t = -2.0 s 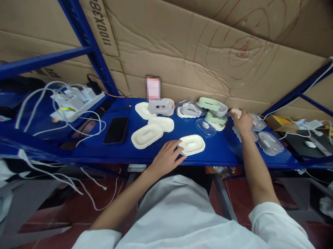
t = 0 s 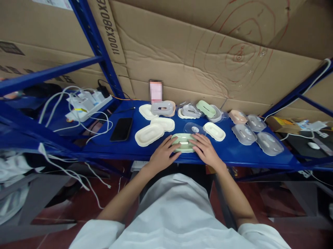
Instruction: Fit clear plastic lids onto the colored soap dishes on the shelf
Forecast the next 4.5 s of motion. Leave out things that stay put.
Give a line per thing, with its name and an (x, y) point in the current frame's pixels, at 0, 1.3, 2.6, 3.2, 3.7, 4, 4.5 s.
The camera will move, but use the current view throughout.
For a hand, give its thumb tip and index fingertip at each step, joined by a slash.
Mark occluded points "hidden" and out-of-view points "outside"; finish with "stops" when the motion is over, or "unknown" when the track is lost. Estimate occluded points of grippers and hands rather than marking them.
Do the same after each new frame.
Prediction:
green slotted soap dish: (184, 142) (184, 147) (233, 116) (240, 112) stops
clear plastic lid: (195, 129) (184, 141) (235, 113) (241, 110) stops
white soap dish base: (214, 131) (214, 131) (214, 131) (214, 131) (213, 130) (199, 135) (196, 137)
white soap dish base: (149, 135) (149, 135) (149, 135) (149, 135) (153, 138) (178, 142) (164, 136)
left hand: (179, 153)/(181, 147) (180, 154)/(179, 135) (180, 153)/(181, 138) (179, 153)/(182, 145) (168, 145)/(166, 137) (176, 152)/(185, 148) (166, 145)/(168, 143)
right hand: (194, 147)/(188, 140) (194, 148)/(189, 138) (229, 124)/(241, 112) (236, 113)/(249, 110) (209, 139)/(209, 133) (200, 143)/(197, 137) (204, 128)/(204, 120)

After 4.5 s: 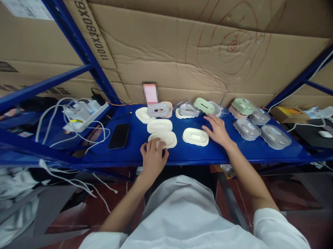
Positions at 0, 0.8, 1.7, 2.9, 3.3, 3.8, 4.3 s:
white soap dish base: (196, 137) (189, 148) (186, 148) (185, 150) hidden hidden hidden
green slotted soap dish: (204, 106) (190, 139) (184, 143) (186, 142) (188, 142) (184, 143) (184, 143)
white soap dish base: (163, 140) (157, 142) (157, 142) (156, 141) stops
left hand: (165, 149)/(167, 146) (183, 154)/(187, 143) (180, 153)/(186, 148) (166, 143)/(166, 135) (178, 153)/(180, 144) stops
right hand: (203, 127)/(203, 118) (199, 151)/(192, 145) (195, 148)/(189, 143) (190, 153)/(186, 148) (194, 118)/(197, 108) (194, 117)/(200, 110) (195, 124)/(198, 110)

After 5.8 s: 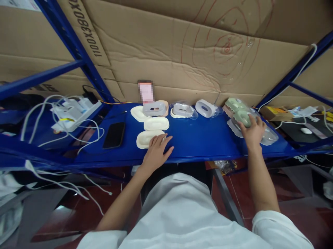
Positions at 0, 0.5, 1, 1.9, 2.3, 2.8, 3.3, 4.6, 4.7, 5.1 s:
white soap dish base: (150, 140) (151, 139) (176, 136) (178, 128) (181, 129) (181, 129) (181, 129) hidden hidden hidden
gray slotted soap dish: (206, 109) (206, 109) (208, 114) (184, 124) (183, 124) stops
clear plastic lid: (186, 110) (186, 110) (186, 110) (186, 110) (186, 110) (186, 110) (183, 109) (182, 121) stops
left hand: (172, 146)/(172, 137) (168, 143)/(168, 138) (185, 148)/(193, 144) (175, 131)/(177, 117) (179, 133)/(181, 124) (176, 132)/(177, 126) (178, 133)/(178, 127) (176, 128)/(177, 117) stops
right hand: (241, 121)/(250, 115) (220, 117)/(227, 106) (216, 110)/(215, 108) (184, 132)/(180, 126) (184, 132)/(178, 128) (186, 128)/(183, 125) (189, 114)/(193, 111) (185, 129)/(182, 116) stops

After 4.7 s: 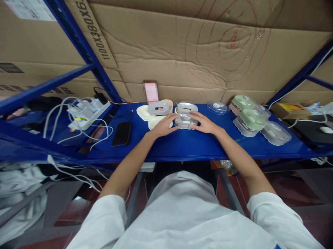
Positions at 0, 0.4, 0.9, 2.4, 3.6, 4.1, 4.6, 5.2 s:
white soap dish base: hidden hidden (186, 129) (186, 124) (186, 124) (182, 135) (183, 134) hidden
gray slotted soap dish: (185, 123) (185, 123) (186, 123) (185, 114) (184, 124) (182, 129) (183, 129) (180, 125)
clear plastic lid: (185, 120) (185, 120) (186, 120) (185, 110) (195, 114) (191, 117) (191, 118) (180, 122)
clear plastic lid: (217, 108) (217, 108) (214, 110) (207, 125) stops
left hand: (180, 127)/(181, 116) (181, 128)/(181, 117) (181, 128)/(181, 119) (181, 122)/(174, 111) (180, 133)/(179, 116) (178, 139)/(178, 130) (179, 137)/(180, 126) (179, 132)/(178, 116)
right hand: (189, 127)/(186, 115) (190, 126)/(185, 116) (206, 110)/(208, 105) (196, 119)/(197, 101) (197, 118)/(195, 110) (183, 140)/(178, 131) (194, 122)/(193, 113) (188, 131)/(182, 120)

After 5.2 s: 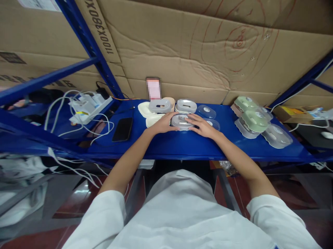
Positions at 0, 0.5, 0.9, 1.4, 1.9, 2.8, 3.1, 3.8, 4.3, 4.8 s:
gray slotted soap dish: (182, 124) (182, 124) (189, 116) (222, 108) stops
clear plastic lid: (182, 120) (183, 121) (189, 114) (222, 106) stops
white soap dish base: (152, 121) (152, 121) (152, 121) (165, 123) (176, 124) (181, 123) (180, 125) stops
gray slotted soap dish: (186, 106) (186, 106) (186, 106) (186, 106) (186, 106) (187, 111) (183, 116) (180, 119) stops
left hand: (180, 130)/(180, 114) (179, 132)/(179, 116) (179, 123)/(179, 109) (174, 124)/(172, 128) (179, 129)/(178, 123) (180, 128)/(180, 115) (180, 129)/(178, 109) (178, 127)/(176, 112) (176, 127)/(175, 113) (175, 130)/(175, 125)
right hand: (189, 130)/(184, 119) (187, 132)/(183, 119) (194, 124)/(191, 110) (220, 110)/(226, 102) (198, 121)/(196, 119) (192, 112)/(190, 110) (188, 121)/(185, 119) (183, 125)/(179, 125) (183, 124)/(178, 123) (187, 128)/(182, 123)

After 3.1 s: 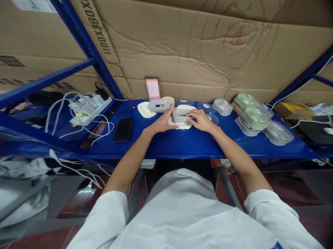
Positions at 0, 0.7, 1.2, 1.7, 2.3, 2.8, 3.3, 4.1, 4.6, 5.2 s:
gray slotted soap dish: (182, 116) (179, 118) (178, 118) (179, 120) (179, 120) (180, 122) (183, 124) stops
clear plastic lid: (210, 120) (210, 120) (210, 120) (210, 120) (205, 120) (205, 116) (181, 122) (184, 120) stops
left hand: (180, 128)/(178, 108) (178, 127)/(176, 112) (176, 127)/(174, 112) (175, 130)/(174, 124) (176, 128)/(175, 125) (178, 129)/(178, 124) (181, 130)/(182, 117) stops
right hand: (187, 120)/(185, 118) (183, 124)/(179, 124) (183, 123)/(178, 122) (187, 127)/(181, 122) (200, 130)/(195, 114) (201, 125)/(198, 111) (183, 128)/(178, 119) (188, 130)/(184, 114) (188, 133)/(183, 115) (188, 133)/(185, 116)

